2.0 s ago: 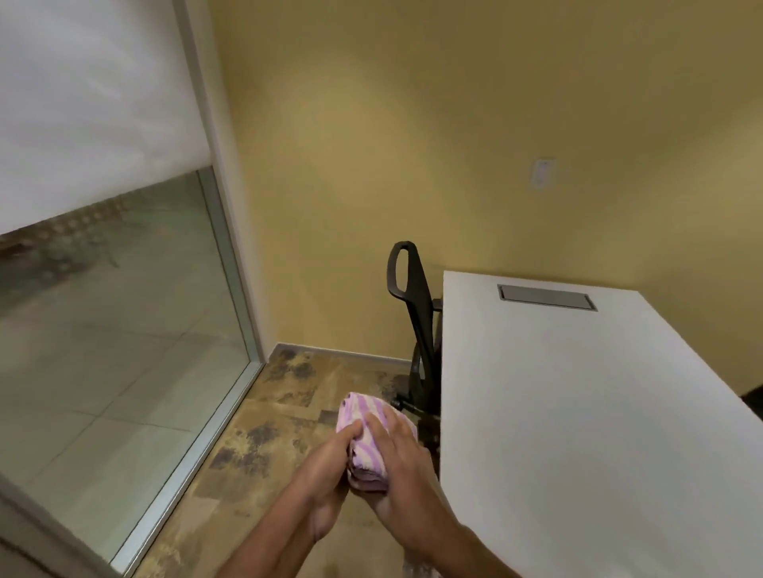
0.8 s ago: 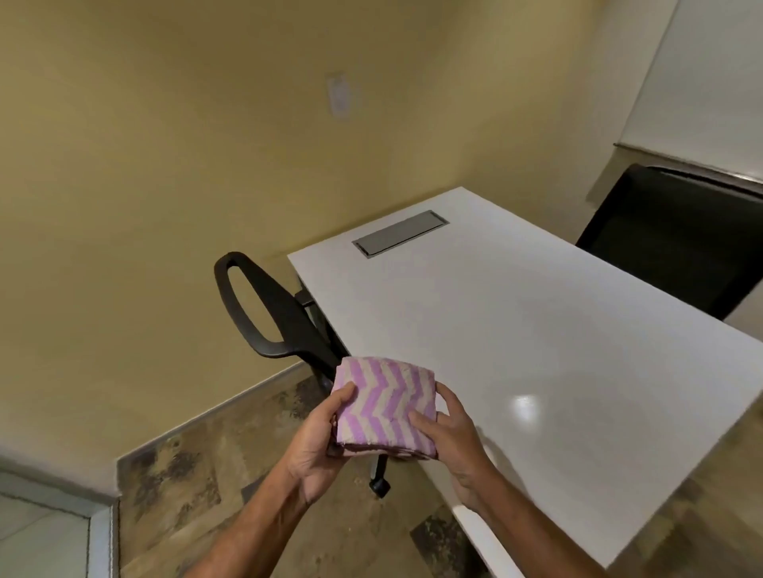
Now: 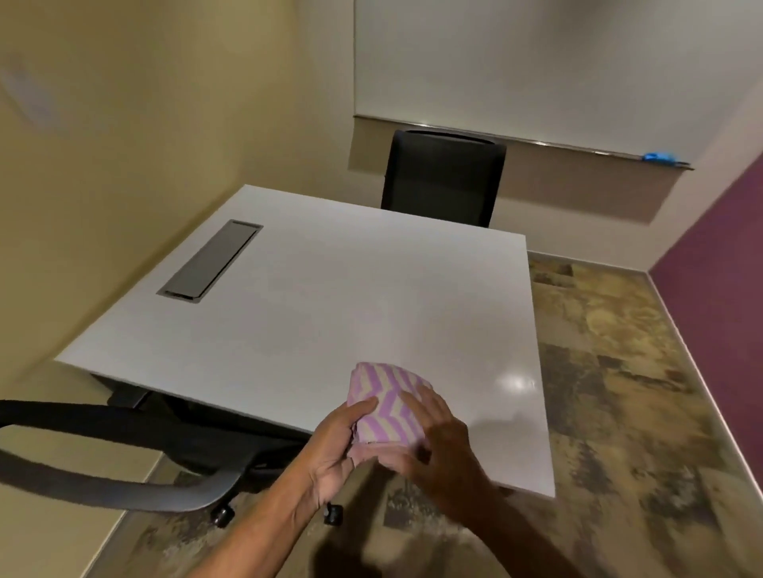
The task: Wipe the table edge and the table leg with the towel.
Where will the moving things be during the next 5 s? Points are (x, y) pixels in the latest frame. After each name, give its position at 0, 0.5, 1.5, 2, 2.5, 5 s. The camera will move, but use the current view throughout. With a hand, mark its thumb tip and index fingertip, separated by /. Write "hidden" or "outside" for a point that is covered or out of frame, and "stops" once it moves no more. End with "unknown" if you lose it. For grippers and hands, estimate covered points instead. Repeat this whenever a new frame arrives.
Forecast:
pink and white zigzag towel: (386, 409) (436, 480) (455, 554) (485, 524) (469, 508) (445, 475)
left hand: (383, 406)/(392, 405) (445, 467)/(450, 477) (336, 437)/(337, 432) (331, 428)/(332, 419) (330, 418)/(332, 407) (366, 445)/(367, 425)
right hand: (382, 451)/(401, 388) (434, 529)/(431, 463) (453, 552)/(466, 534) (481, 530)/(490, 516) (454, 506)/(475, 495) (427, 482)/(468, 483)

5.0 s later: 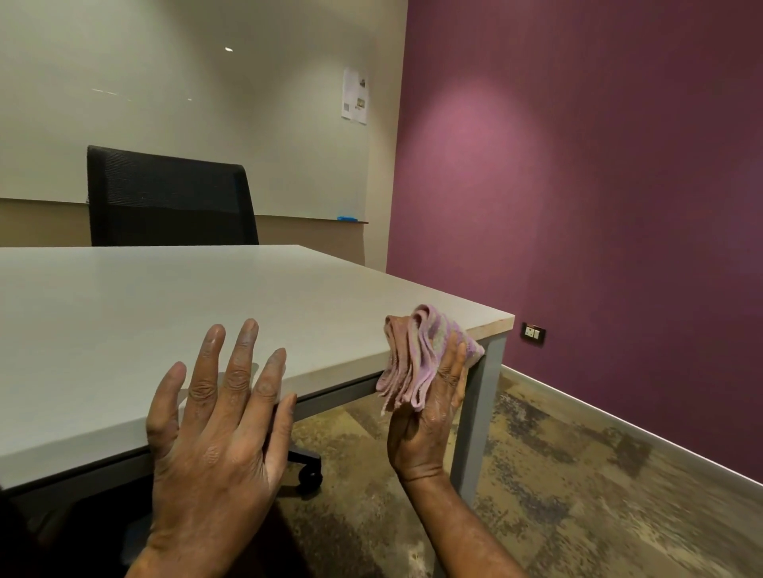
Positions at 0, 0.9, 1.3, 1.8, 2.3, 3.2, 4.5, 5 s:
pink and white zigzag towel: (423, 355) (489, 324) (506, 317) (516, 313) (509, 320) (398, 343) (377, 358) (386, 349)
left hand: (279, 395)/(259, 348) (283, 394)/(274, 348) (284, 398)/(277, 348) (284, 395)/(277, 348) (284, 395)/(275, 339) (284, 400)/(270, 337) (368, 352)/(397, 345) unknown
right hand: (413, 377)/(451, 345) (473, 343)/(497, 327) (490, 330)/(503, 322) (505, 317)/(496, 324) (497, 325)/(486, 329) (378, 386)/(415, 324) unknown

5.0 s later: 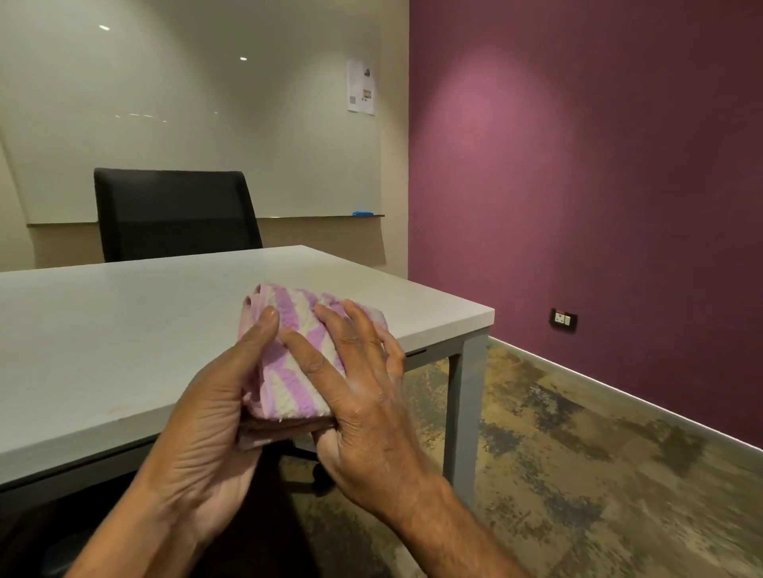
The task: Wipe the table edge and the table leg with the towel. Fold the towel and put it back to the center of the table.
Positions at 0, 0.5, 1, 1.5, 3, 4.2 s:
pink and white zigzag towel: (304, 360) (324, 254) (343, 141) (363, 26) (425, 91) (290, 120)
right hand: (312, 407)/(294, 320) (390, 234)/(402, 238) (393, 140)/(387, 164) (414, 27)/(413, 56) (439, 80)/(428, 92) (292, 119)/(290, 115)

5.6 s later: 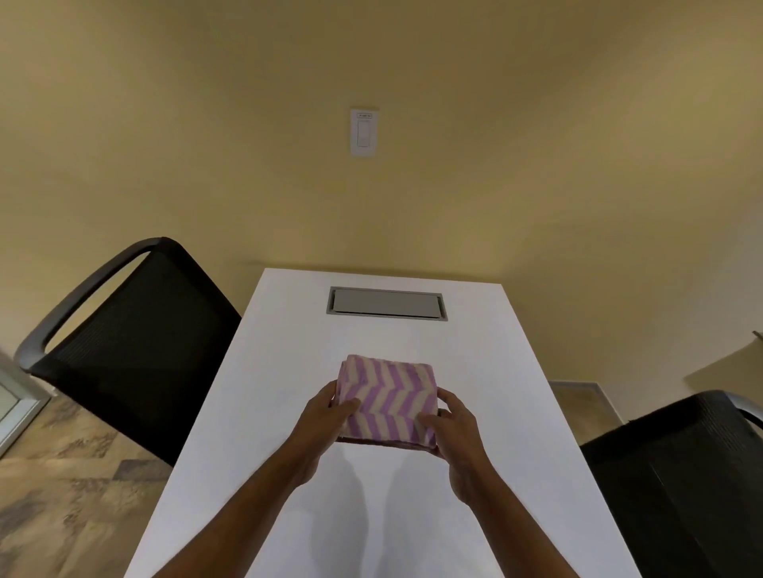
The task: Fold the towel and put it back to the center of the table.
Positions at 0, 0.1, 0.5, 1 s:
pink and white zigzag towel: (385, 402) (389, 390) (392, 358) (387, 335)
left hand: (356, 395)/(355, 383) (360, 382)/(359, 372) (368, 357)/(367, 346) (368, 335)/(366, 326)
right hand: (421, 427)/(421, 395) (421, 411)/(421, 382) (418, 371)/(417, 349) (408, 342)/(409, 327)

